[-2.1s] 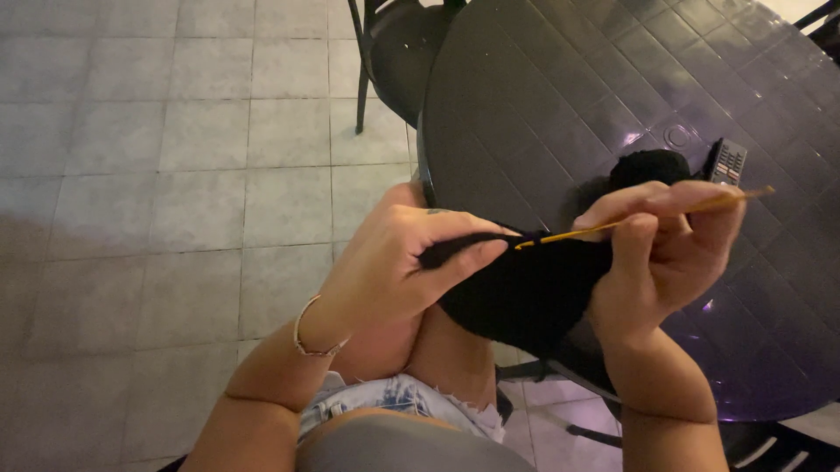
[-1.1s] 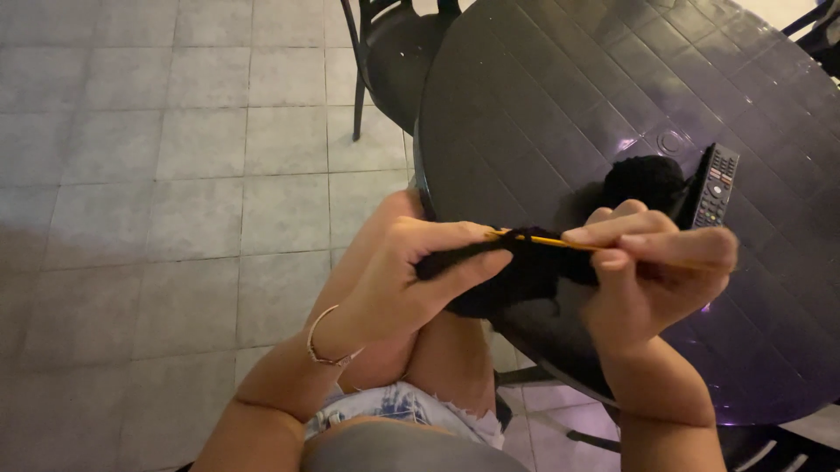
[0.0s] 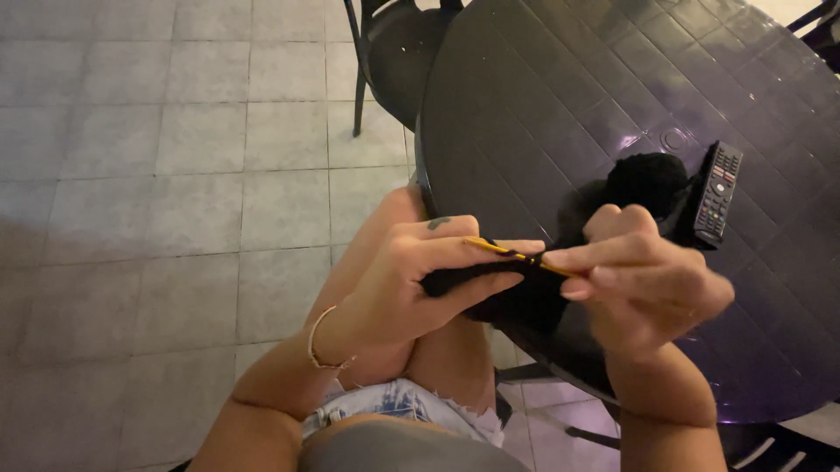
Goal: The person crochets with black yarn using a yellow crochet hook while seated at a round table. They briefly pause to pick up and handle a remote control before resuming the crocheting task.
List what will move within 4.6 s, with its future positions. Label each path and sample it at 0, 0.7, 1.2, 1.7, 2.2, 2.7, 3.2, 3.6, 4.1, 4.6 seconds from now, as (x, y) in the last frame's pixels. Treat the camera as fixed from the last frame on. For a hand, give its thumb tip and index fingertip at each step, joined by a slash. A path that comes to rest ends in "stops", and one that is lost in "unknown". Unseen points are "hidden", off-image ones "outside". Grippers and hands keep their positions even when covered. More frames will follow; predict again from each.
yellow crochet hook: (558, 270) (589, 226) (623, 260) (545, 290) (534, 291) (572, 262) (600, 239) (549, 279) (589, 274) (604, 242)
black crocheted piece: (512, 288) (479, 351) (488, 281) (480, 252) (481, 249) (509, 280) (508, 278) (495, 249) (515, 308) (486, 353)
left hand: (512, 281)/(531, 246) (490, 307)/(496, 302) (506, 277)/(505, 268) (497, 252)/(495, 240) (499, 252)/(497, 237) (502, 262)/(501, 256) (504, 269)/(506, 262) (507, 239)/(487, 236) (514, 296)/(527, 269) (498, 314)/(479, 317)
right hand: (563, 281)/(589, 279) (602, 207)/(609, 211) (624, 250)/(655, 255) (568, 306)/(578, 331) (544, 307)/(562, 328) (578, 268)/(607, 272) (614, 231)/(632, 235) (567, 302)/(586, 324) (604, 282)/(631, 271) (619, 237)/(630, 233)

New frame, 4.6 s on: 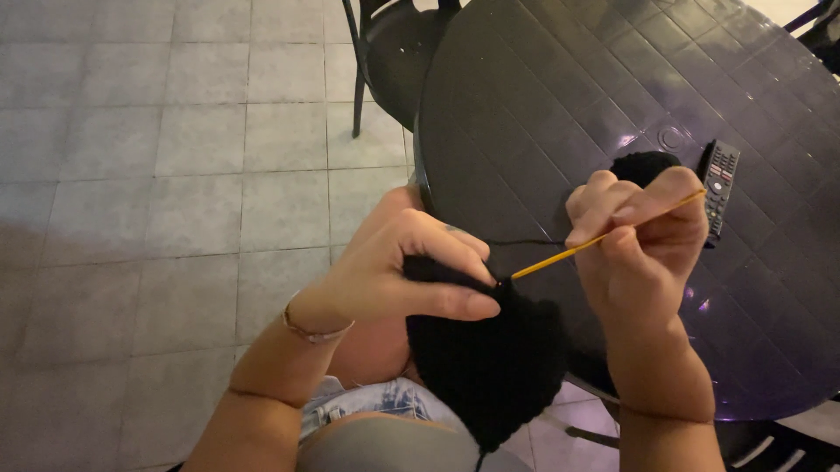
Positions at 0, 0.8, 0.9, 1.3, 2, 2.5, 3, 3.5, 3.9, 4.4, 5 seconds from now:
yellow crochet hook: (601, 237) (617, 256) (605, 271) (540, 284) (742, 96) (652, 99) (596, 120) (653, 103) (638, 95) (654, 107) (559, 105)
black crocheted piece: (486, 347) (487, 283) (486, 277) (483, 245) (614, 138) (571, 134) (566, 130) (545, 178) (526, 196) (539, 154) (530, 126)
left hand: (497, 309)/(478, 312) (504, 271)/(501, 263) (505, 266)/(498, 260) (507, 249)/(501, 235) (625, 100)/(602, 107) (587, 116)/(588, 104) (582, 123)/(596, 93) (557, 150)/(539, 152) (543, 157)/(532, 163) (557, 139)/(553, 130) (562, 118)/(560, 103)
right hand: (617, 232)/(628, 228) (624, 247)/(654, 251) (616, 266)/(639, 282) (549, 295)/(564, 314) (752, 89)/(781, 99) (674, 90)/(688, 98) (606, 143)/(620, 153) (669, 87)/(684, 96) (652, 77)/(659, 80) (669, 91)/(690, 97) (574, 149)/(580, 153)

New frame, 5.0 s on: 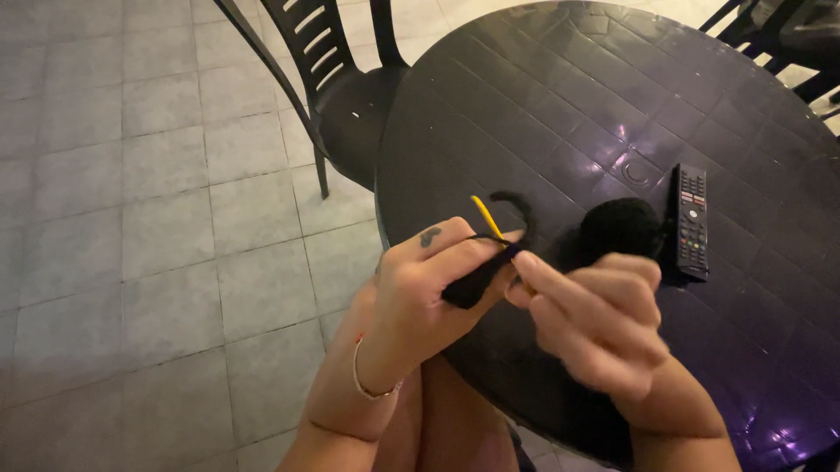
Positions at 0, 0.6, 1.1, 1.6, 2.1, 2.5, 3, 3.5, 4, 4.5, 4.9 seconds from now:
yellow crochet hook: (512, 252) (612, 243) (564, 288) (590, 281) (602, 244) (545, 245) (587, 223) (592, 282) (562, 273) (641, 263) (596, 264)
black crocheted piece: (486, 273) (506, 297) (498, 257) (520, 320) (493, 373) (506, 340) (513, 310) (507, 302) (497, 304) (513, 319) (512, 311)
left hand: (518, 259)/(512, 246) (508, 275)/(506, 260) (474, 246)/(501, 226) (524, 297)/(528, 272) (497, 315)/(476, 322) (509, 294)/(492, 293) (474, 248)/(468, 281) (471, 248)/(485, 250) (472, 256)/(493, 250) (468, 249)/(496, 256) (477, 247)/(495, 233)
right hand: (539, 298)/(546, 310) (635, 229)/(654, 232) (588, 311)/(593, 324) (601, 287)/(618, 279) (624, 230)/(632, 226) (567, 229)/(561, 241) (607, 205)/(593, 221) (600, 293)/(639, 285) (568, 272)/(586, 278) (655, 260)/(665, 248) (603, 249)/(626, 263)

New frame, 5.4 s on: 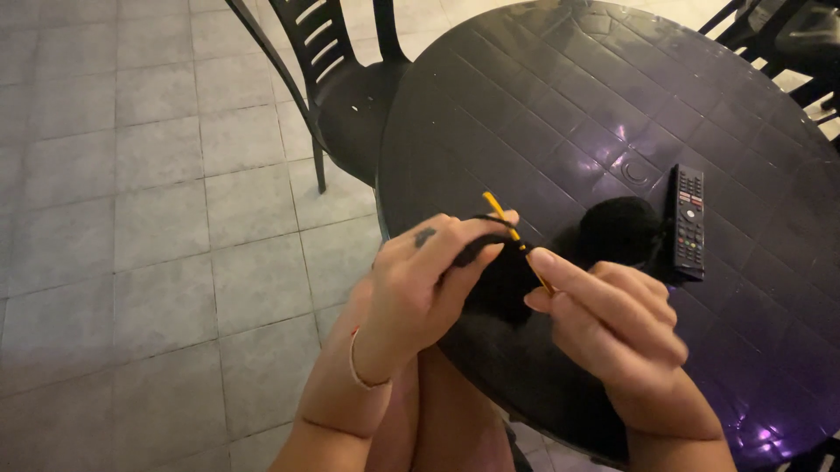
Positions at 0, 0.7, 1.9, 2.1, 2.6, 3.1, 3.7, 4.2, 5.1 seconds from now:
yellow crochet hook: (539, 277) (628, 242) (612, 239) (628, 265) (574, 298) (560, 268) (605, 241) (541, 286) (580, 270)
black crocheted piece: (501, 282) (517, 317) (502, 308) (507, 303) (505, 293) (505, 292) (524, 296) (502, 280) (521, 298)
left hand: (494, 246)/(505, 227) (487, 262)/(512, 270) (486, 246)/(503, 250) (486, 244)/(500, 249) (488, 238)/(498, 235) (492, 252)/(513, 242) (484, 241)/(507, 227) (511, 235)/(501, 219) (511, 272)/(522, 239)
right hand: (553, 287)/(554, 303) (657, 232)/(650, 233) (635, 231)/(627, 231) (642, 260)/(661, 253) (573, 297)/(599, 312) (568, 275)/(583, 279) (623, 228)/(634, 241) (550, 294)/(561, 312) (591, 282)/(606, 270)

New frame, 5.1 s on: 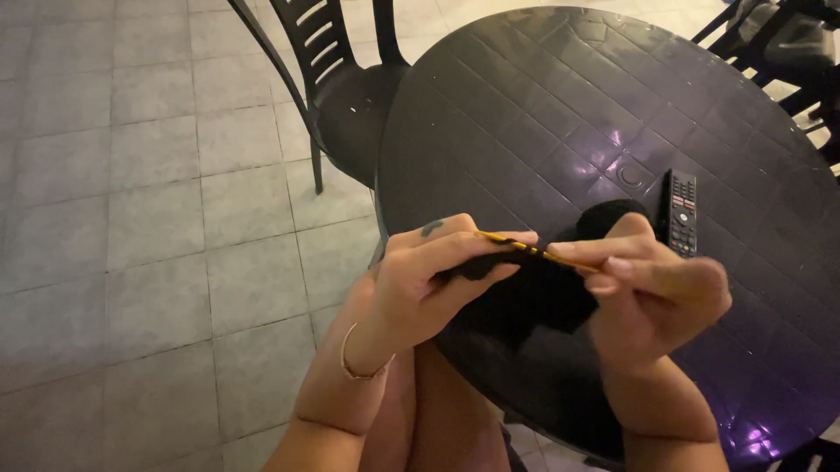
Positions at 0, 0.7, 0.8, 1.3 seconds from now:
yellow crochet hook: (580, 266) (596, 233) (582, 233) (592, 233)
black crocheted piece: (522, 294) (480, 363) (480, 350) (509, 311)
left hand: (512, 268)/(524, 236) (495, 296)/(502, 305) (496, 290)/(499, 300) (491, 253)/(507, 265)
right hand: (590, 278)/(605, 266) (618, 210)/(616, 222) (599, 210)/(604, 225) (613, 217)/(597, 230)

